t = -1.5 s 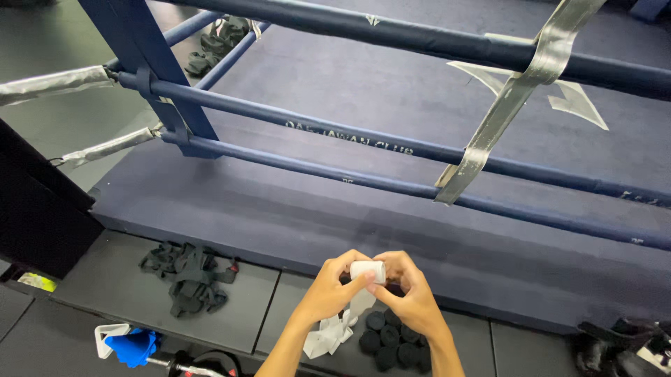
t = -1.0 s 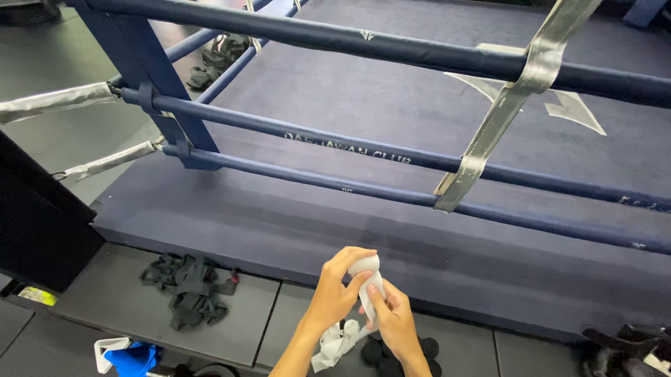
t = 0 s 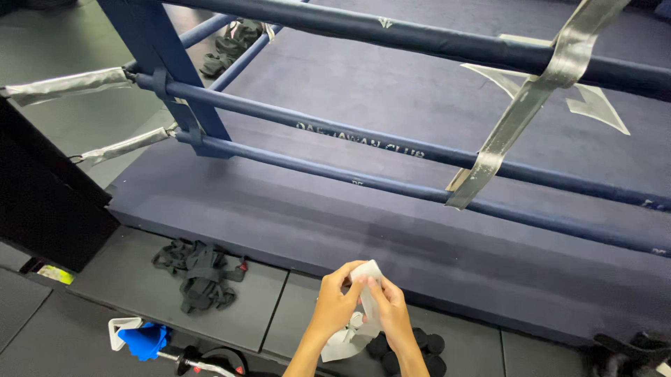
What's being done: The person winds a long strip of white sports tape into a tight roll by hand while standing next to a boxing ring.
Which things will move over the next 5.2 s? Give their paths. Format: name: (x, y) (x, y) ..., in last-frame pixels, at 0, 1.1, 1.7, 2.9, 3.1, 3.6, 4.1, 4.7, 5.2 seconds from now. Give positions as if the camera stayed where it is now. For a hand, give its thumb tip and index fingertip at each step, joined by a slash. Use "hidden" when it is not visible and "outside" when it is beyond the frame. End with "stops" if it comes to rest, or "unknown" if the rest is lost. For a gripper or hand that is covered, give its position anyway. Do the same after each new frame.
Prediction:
white sports tape roll with trailing strip: (366, 273) (347, 275) (329, 272) (303, 267) (303, 272) (307, 277) (348, 273) (388, 280) (399, 301)
left hand: (364, 278)/(373, 269) (341, 276)/(348, 268) (322, 277)/(333, 255) (296, 264)/(307, 269) (297, 270)/(304, 273) (303, 274)/(314, 274) (347, 271)/(348, 272) (387, 282)/(390, 278) (393, 302)/(405, 297)
right hand: (368, 277)/(355, 284) (345, 281)/(338, 273) (327, 285)/(329, 256) (311, 275)/(309, 260) (306, 280)/(313, 260) (307, 286)/(297, 287) (346, 292)/(347, 268) (381, 301)/(387, 286) (386, 327)/(364, 290)

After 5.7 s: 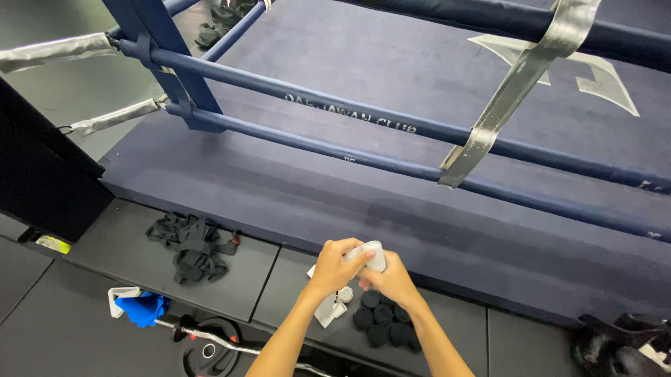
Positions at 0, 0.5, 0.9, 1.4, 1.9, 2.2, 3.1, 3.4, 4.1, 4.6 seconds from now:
white sports tape roll with trailing strip: (373, 256) (370, 247) (372, 241) (377, 250) (390, 249) (394, 244) (397, 246) (392, 244) (392, 247) (390, 253)
left hand: (374, 257)/(370, 254) (372, 245)/(367, 253) (368, 242)/(364, 251) (373, 251)/(376, 249) (388, 255)/(390, 243) (391, 252)/(396, 234) (393, 257)/(395, 258) (390, 248)/(391, 244) (390, 256)/(393, 255) (390, 258)/(390, 250)
right hand: (357, 274)/(358, 273) (365, 258)/(364, 248) (370, 249)/(374, 236) (382, 256)/(372, 247) (390, 265)/(395, 231) (404, 251)/(391, 242) (404, 261)/(402, 240) (397, 262)/(401, 229) (395, 259)/(397, 244) (398, 264)/(399, 233)

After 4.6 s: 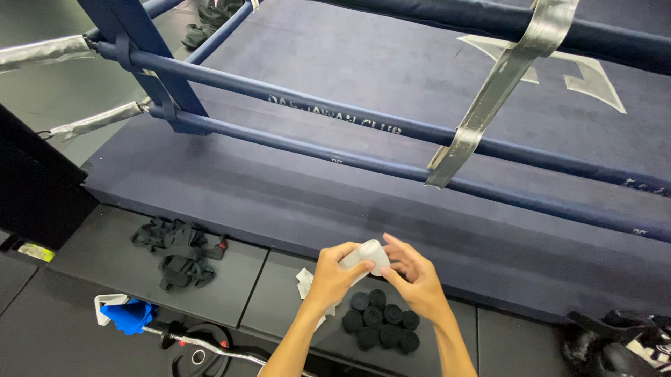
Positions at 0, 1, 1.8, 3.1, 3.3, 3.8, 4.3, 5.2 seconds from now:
white sports tape roll with trailing strip: (373, 257) (385, 269) (385, 267) (397, 255) (400, 262) (391, 261) (388, 260) (383, 269)
left hand: (373, 262)/(373, 254) (380, 270)/(373, 276) (377, 263)/(381, 263) (398, 267)/(399, 253) (390, 277)/(399, 267) (388, 271)/(396, 249) (389, 267)/(391, 256) (376, 273)/(382, 257)
right hand: (381, 268)/(382, 237) (376, 280)/(383, 255) (381, 283)/(389, 256) (407, 265)/(389, 270) (400, 268)/(388, 272) (399, 276)/(386, 263) (392, 270)/(387, 262) (384, 280)/(384, 269)

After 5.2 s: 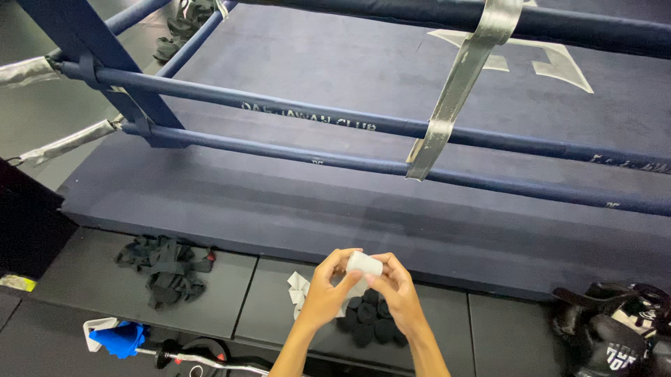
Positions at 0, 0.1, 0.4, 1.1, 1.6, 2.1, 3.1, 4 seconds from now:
white sports tape roll with trailing strip: (365, 265) (363, 268) (366, 262) (359, 261) (332, 256) (292, 231) (266, 249) (276, 242)
left hand: (358, 270)/(363, 254) (358, 271)/(363, 254) (357, 270)/(359, 274) (346, 268)/(350, 268) (326, 257)/(331, 250) (286, 233)/(296, 231) (259, 250)/(259, 255) (269, 244)/(278, 239)
right hand: (367, 276)/(367, 265) (366, 277)/(367, 268) (365, 274)/(372, 261) (360, 276)/(359, 248) (338, 262)/(332, 241) (287, 247)/(296, 223) (261, 262)/(272, 244) (276, 250)/(277, 233)

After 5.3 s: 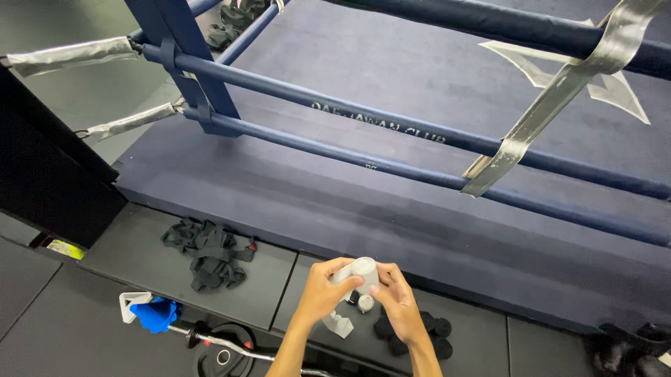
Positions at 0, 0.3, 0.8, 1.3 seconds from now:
left hand: (360, 280)/(365, 268) (361, 278)/(358, 269) (355, 268)/(354, 261) (354, 265)/(352, 264)
right hand: (370, 286)/(367, 270) (355, 286)/(368, 256) (350, 276)/(364, 243) (353, 274)/(364, 244)

